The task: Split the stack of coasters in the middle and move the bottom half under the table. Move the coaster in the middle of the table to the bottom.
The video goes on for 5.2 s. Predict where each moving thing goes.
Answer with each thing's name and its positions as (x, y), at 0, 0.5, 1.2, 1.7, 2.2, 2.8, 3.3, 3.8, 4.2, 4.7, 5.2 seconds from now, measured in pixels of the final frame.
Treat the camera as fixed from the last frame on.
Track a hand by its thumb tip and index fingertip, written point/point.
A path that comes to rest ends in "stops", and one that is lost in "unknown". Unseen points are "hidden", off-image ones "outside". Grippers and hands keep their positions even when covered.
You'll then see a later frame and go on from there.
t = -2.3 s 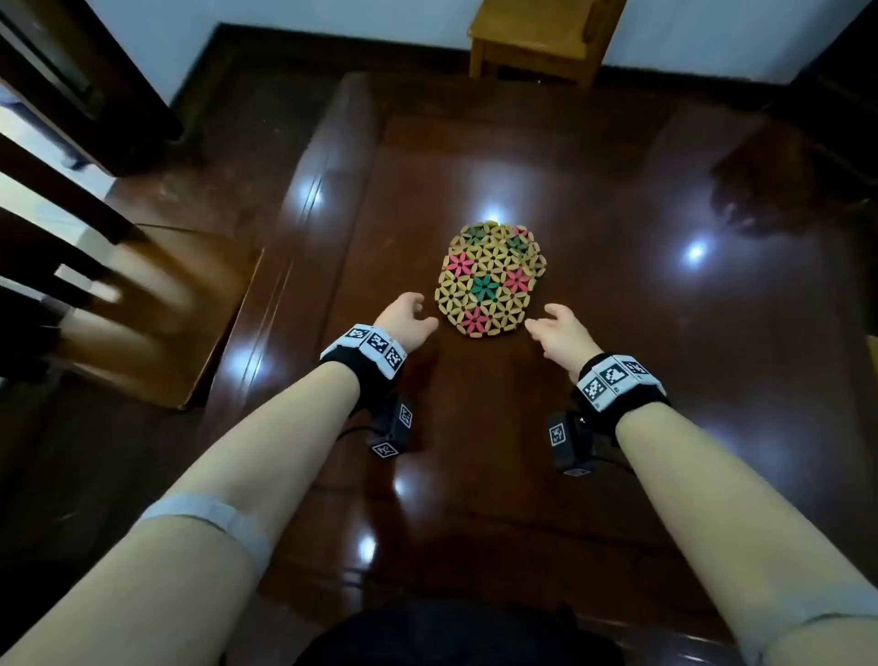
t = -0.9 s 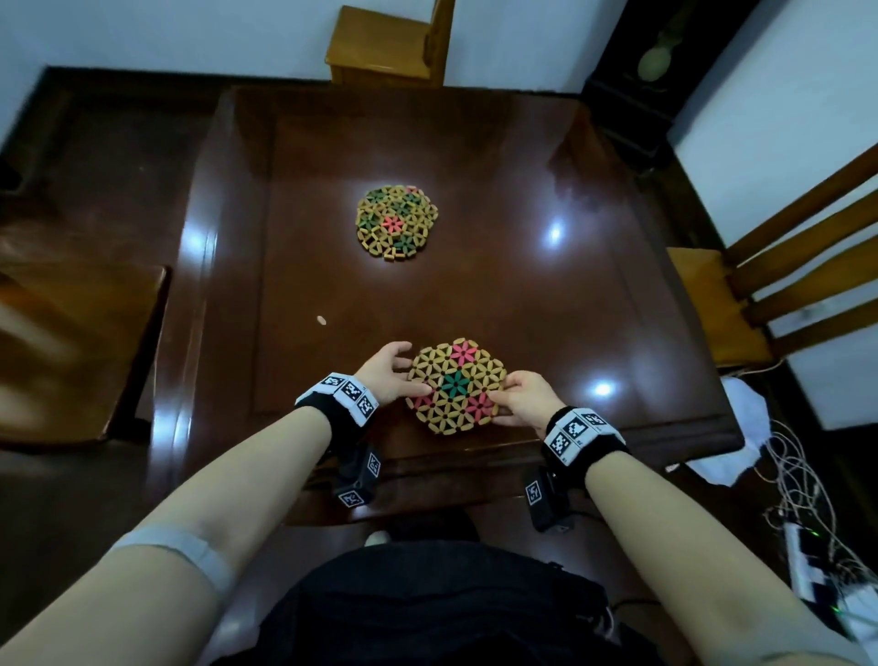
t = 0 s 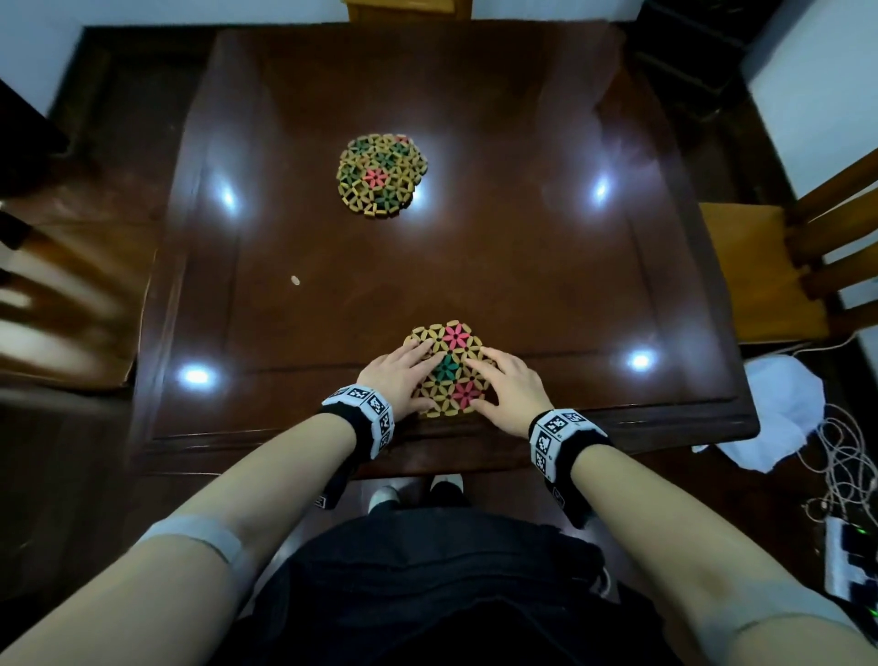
left hand: (436, 401)/(442, 347) (436, 404)/(447, 350) (441, 402)/(452, 350) (442, 402)/(451, 349) (443, 401)/(452, 349) (414, 361)/(418, 342) (235, 375)/(254, 375) (130, 365)/(148, 374) (143, 301)/(163, 308) (142, 266)/(166, 270) (235, 234)/(253, 228)
right hand: (470, 397)/(467, 354) (472, 401)/(471, 358) (476, 401)/(477, 358) (477, 401)/(477, 360) (478, 400)/(477, 358) (476, 375)/(473, 339) (323, 378)/(331, 351) (221, 386)/(228, 379) (243, 327)/(243, 325) (209, 324)/(204, 316) (269, 305)/(284, 296)

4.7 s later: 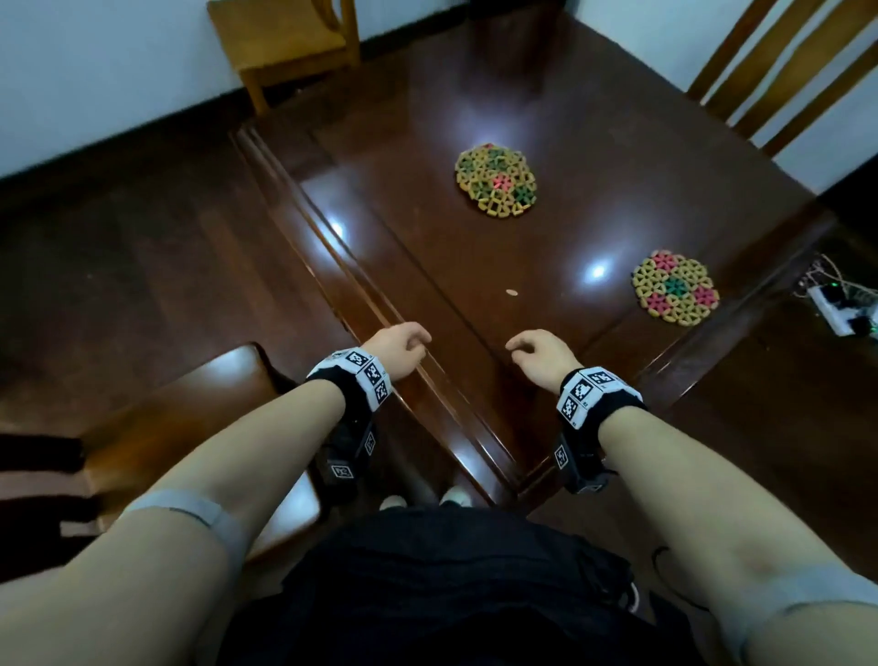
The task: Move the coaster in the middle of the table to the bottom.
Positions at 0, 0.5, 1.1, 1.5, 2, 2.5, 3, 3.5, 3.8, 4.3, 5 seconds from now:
bamboo coaster with pink center and dark green flowers: (501, 184) (501, 184) (503, 182) (501, 181) (496, 181) (453, 240) (421, 263) (412, 265) stops
left hand: (421, 342)/(430, 338) (468, 274)/(466, 266) (492, 183)/(472, 161) (491, 184)/(483, 156) (484, 168)/(481, 152) (440, 223)/(442, 208) (409, 234)/(424, 223) (386, 258)/(425, 249) (383, 258)/(422, 250) stops
right hand: (514, 353)/(502, 350) (553, 308)/(546, 299) (513, 205)/(529, 202) (517, 178)/(517, 194) (515, 187)/(517, 183) (466, 256)/(484, 255) (439, 272)/(461, 273) (411, 293)/(440, 274) (408, 284)/(434, 273) (402, 282)/(428, 271) (401, 282)/(429, 272)

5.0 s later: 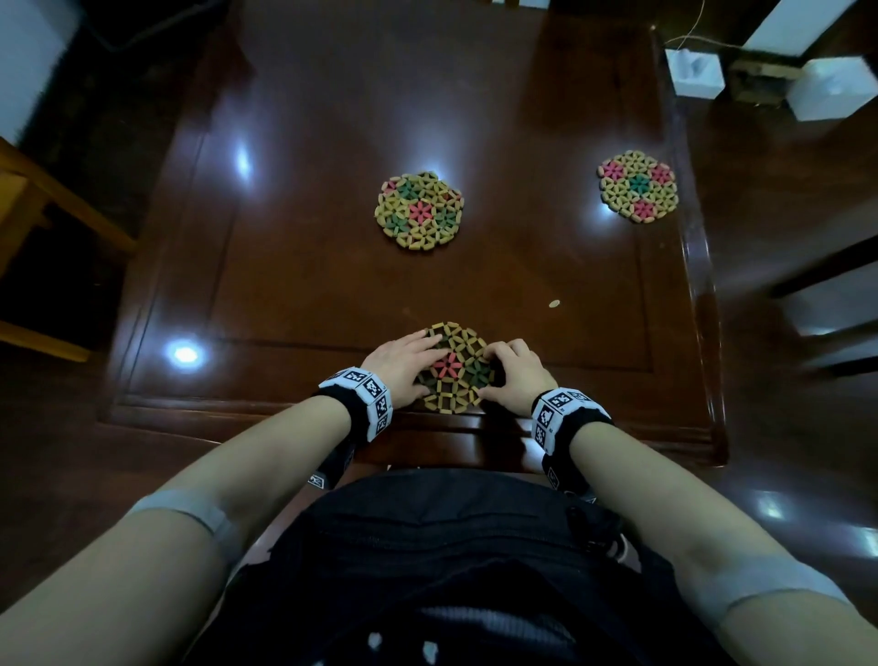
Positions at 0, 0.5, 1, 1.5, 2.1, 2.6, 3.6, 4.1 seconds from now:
left hand: (428, 387)/(447, 343) (406, 351)/(420, 334) (408, 358)/(420, 336) (325, 341)/(333, 318) (57, 334)/(86, 325) (49, 240)/(78, 241) (161, 148)/(181, 159) (306, 139)/(321, 151)
right hand: (478, 391)/(483, 356) (484, 383)/(483, 339) (489, 355)/(474, 334) (428, 330)/(415, 321) (186, 337)/(185, 333) (152, 273)/(152, 269) (228, 221)/(236, 215) (393, 211)/(399, 252)

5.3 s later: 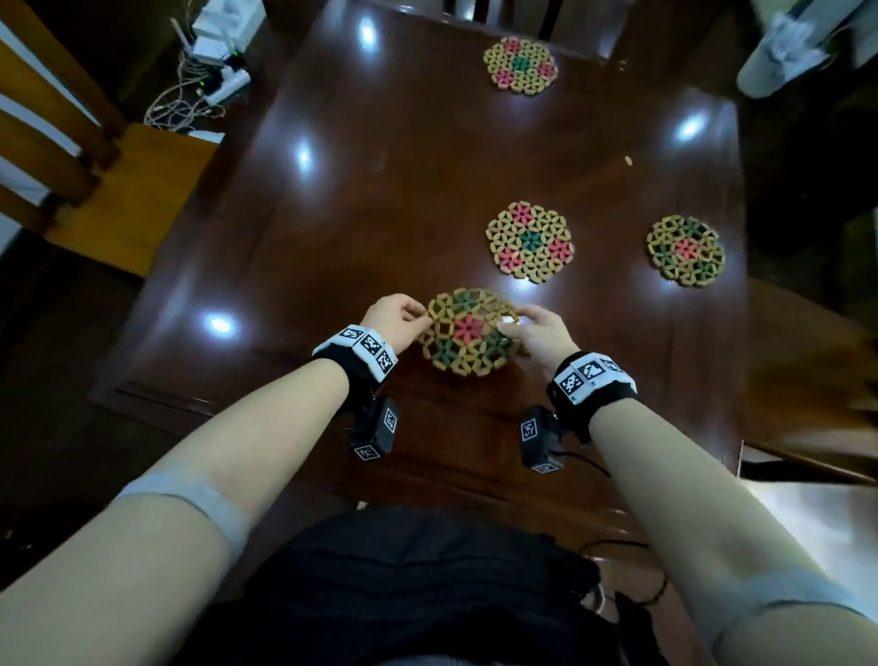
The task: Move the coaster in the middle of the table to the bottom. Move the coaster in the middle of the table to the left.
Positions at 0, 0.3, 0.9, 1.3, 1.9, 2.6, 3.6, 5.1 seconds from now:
bamboo coaster with pink center and green flowers: (469, 331) (445, 399) (439, 406) (427, 407) (419, 406) (414, 407) (412, 408) (410, 397)
bamboo coaster with green center and pink flowers: (530, 242) (530, 242) (530, 242) (530, 242) (530, 242) (530, 242) (530, 242) (508, 255)
left hand: (433, 318)/(425, 314) (408, 386)/(404, 376) (406, 419)/(420, 385) (397, 419)/(404, 377) (391, 423)/(394, 377) (391, 428)/(390, 379) (392, 412)/(388, 367) (487, 240)/(466, 251)
right hand: (500, 323)/(501, 307) (474, 404)/(485, 387) (476, 437)/(466, 409) (465, 440)/(454, 411) (456, 445)/(445, 407) (448, 451)/(444, 404) (453, 446)/(455, 396) (539, 239)/(532, 244)

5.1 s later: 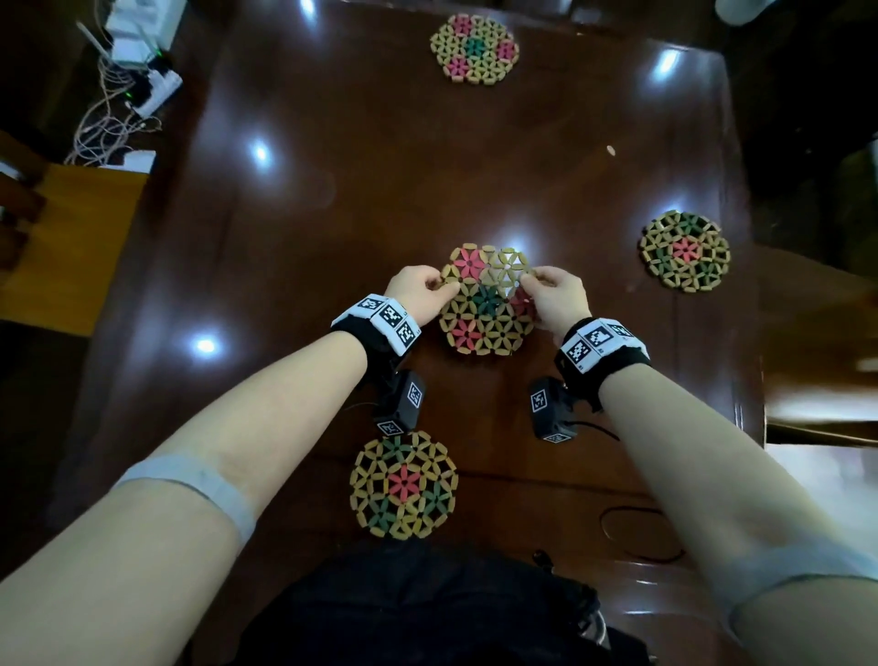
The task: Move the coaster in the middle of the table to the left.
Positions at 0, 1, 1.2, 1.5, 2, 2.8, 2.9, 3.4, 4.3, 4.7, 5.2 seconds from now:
bamboo coaster with green center and pink flowers: (487, 299) (61, 503) (34, 457) (36, 345) (95, 289) (140, 185) (163, 175) (192, 187) (179, 204) stops
left hand: (460, 284)/(439, 301) (93, 460)/(80, 440) (56, 413)/(53, 424) (58, 315)/(74, 313) (107, 263)/(116, 276) (156, 185)/(145, 195) (175, 181)/(161, 188) (191, 196)/(179, 189) (189, 204)/(205, 193) (188, 202)/(199, 197) (186, 206)/(196, 199)
right hand: (520, 275)/(513, 280) (174, 473)/(188, 447) (152, 416)/(166, 382) (134, 323)/(175, 306) (167, 318)/(215, 307) (201, 229)/(237, 218) (220, 221)/(257, 213) (241, 236)/(289, 218) (210, 246)/(245, 222) stops

